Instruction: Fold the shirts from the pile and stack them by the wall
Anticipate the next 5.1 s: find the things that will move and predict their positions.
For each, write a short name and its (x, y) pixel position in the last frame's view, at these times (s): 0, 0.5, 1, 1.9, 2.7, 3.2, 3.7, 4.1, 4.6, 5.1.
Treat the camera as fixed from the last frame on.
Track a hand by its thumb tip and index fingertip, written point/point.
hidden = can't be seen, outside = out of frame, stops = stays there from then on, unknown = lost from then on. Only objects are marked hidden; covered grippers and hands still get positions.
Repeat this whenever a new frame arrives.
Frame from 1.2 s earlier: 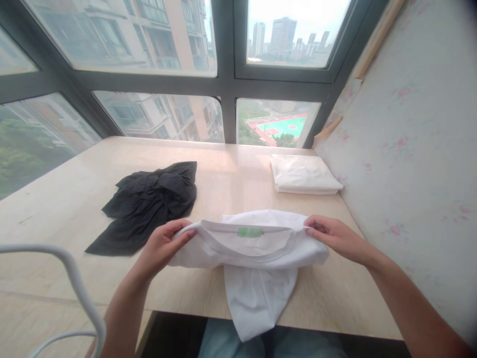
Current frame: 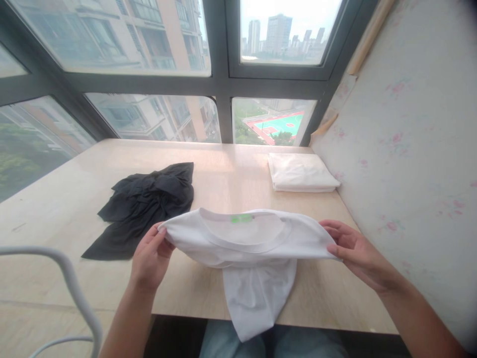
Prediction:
white sleeveless shirt with black lettering: (255, 259) (255, 264) (252, 264) (255, 258) hidden (242, 192) (224, 224) (222, 224) (223, 227) (225, 234)
crumpled black shirt: (146, 206) (146, 206) (146, 206) (146, 206) (146, 206) (146, 206) (146, 206) (131, 214) (125, 203) (124, 200)
left hand: (169, 228)/(172, 226) (171, 247)/(169, 243) (193, 239)/(191, 232) (189, 218)/(189, 223) unknown
right hand: (322, 246)/(313, 224) (310, 250)/(295, 241) (314, 232)/(311, 224) (298, 203)/(292, 204) unknown

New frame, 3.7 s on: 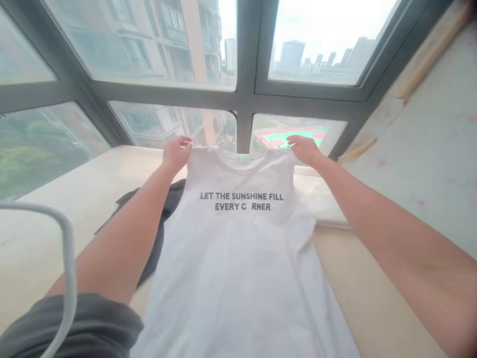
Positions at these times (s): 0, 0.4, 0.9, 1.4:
white sleeveless shirt with black lettering: (240, 261) (239, 262) (237, 262) (239, 272)
crumpled black shirt: (162, 219) (141, 226) (133, 218) (129, 222)
left hand: (193, 152)/(189, 148) (166, 215)/(166, 206) (145, 210)/(144, 201) (192, 260)/(192, 240)
right hand: (294, 147)/(287, 142) (259, 228)/(251, 216) (245, 231)/(245, 215) (259, 240)/(259, 222)

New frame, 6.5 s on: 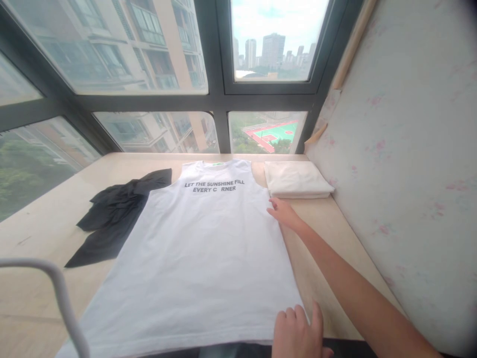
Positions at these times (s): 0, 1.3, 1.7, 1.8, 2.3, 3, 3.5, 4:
white sleeveless shirt with black lettering: (209, 247) (194, 250) (199, 251) (201, 252) (214, 250) (216, 236) (215, 241) (216, 252)
right hand: (269, 209)/(268, 202) (230, 200)/(226, 194) (235, 203)/(234, 195) (239, 204)/(237, 195) (251, 203)/(248, 195) (245, 171)/(248, 165) (245, 182)/(248, 176) (246, 223)/(243, 212)

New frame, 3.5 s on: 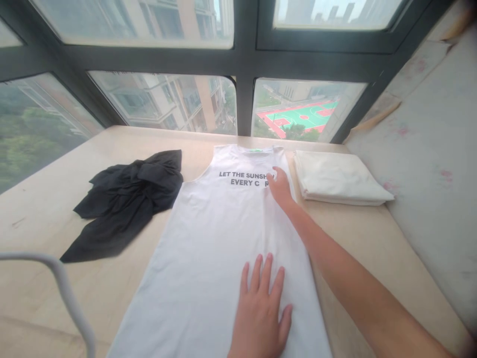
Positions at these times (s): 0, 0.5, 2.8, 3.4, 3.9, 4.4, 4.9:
white sleeveless shirt with black lettering: (233, 247) (234, 261) (268, 252) (270, 249) (267, 254) (265, 247) (262, 236)
left hand: (286, 305)/(286, 270) (268, 305)/(271, 273) outside/(284, 350) (262, 323)/(266, 291) (253, 243)/(247, 223) (227, 184)/(226, 176) (229, 166)/(227, 156)
right hand: (271, 175)/(274, 167) (272, 228)/(267, 212) (260, 184)/(255, 173) (273, 206)/(270, 193) (276, 212)/(273, 198) (281, 226)/(275, 211) (284, 203)/(277, 202)

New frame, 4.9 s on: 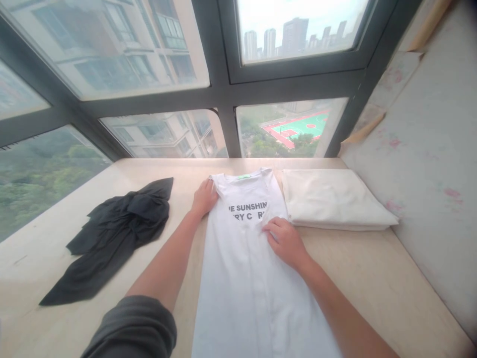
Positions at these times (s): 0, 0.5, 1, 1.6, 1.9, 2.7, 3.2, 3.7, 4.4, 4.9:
white sleeveless shirt with black lettering: (253, 268) (253, 266) (253, 270) (258, 298) (258, 302) (255, 297) (255, 303) (256, 309) (249, 319) (251, 311)
left hand: (217, 191)/(215, 181) (227, 186)/(224, 178) (221, 197)/(222, 190) (227, 268)/(226, 245) (230, 265)/(227, 240) (219, 261)/(220, 243) outside outside outside outside
right hand: (270, 232)/(263, 231) (271, 232)/(263, 231) (272, 231)/(264, 230) (266, 241)/(256, 229) (260, 244)/(254, 228) (277, 284)/(271, 265) outside outside outside outside

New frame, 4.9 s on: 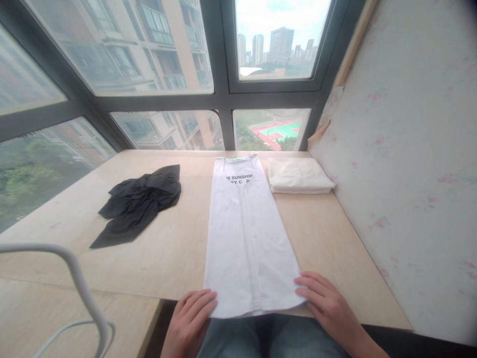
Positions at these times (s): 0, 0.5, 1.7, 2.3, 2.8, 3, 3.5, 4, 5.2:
white sleeveless shirt with black lettering: (246, 234) (248, 257) (246, 223) (244, 223) (246, 225) (246, 224) (246, 224) (245, 224) (250, 252)
left hand: (207, 313)/(219, 305) (202, 296)/(205, 293) (230, 211)/(231, 207) (237, 210)/(238, 208) (228, 209)/(226, 202) (229, 206)/(226, 203) (230, 203)/(230, 202) (221, 203)/(222, 201) (244, 261)/(238, 237)
right hand: (311, 299)/(295, 298) (318, 294)/(308, 297) (261, 209)/(263, 206) (252, 207)/(249, 208) (263, 204)/(261, 202) (265, 202)/(263, 202) (265, 203)/(263, 202) (270, 201)/(265, 198) (264, 250)/(261, 231)

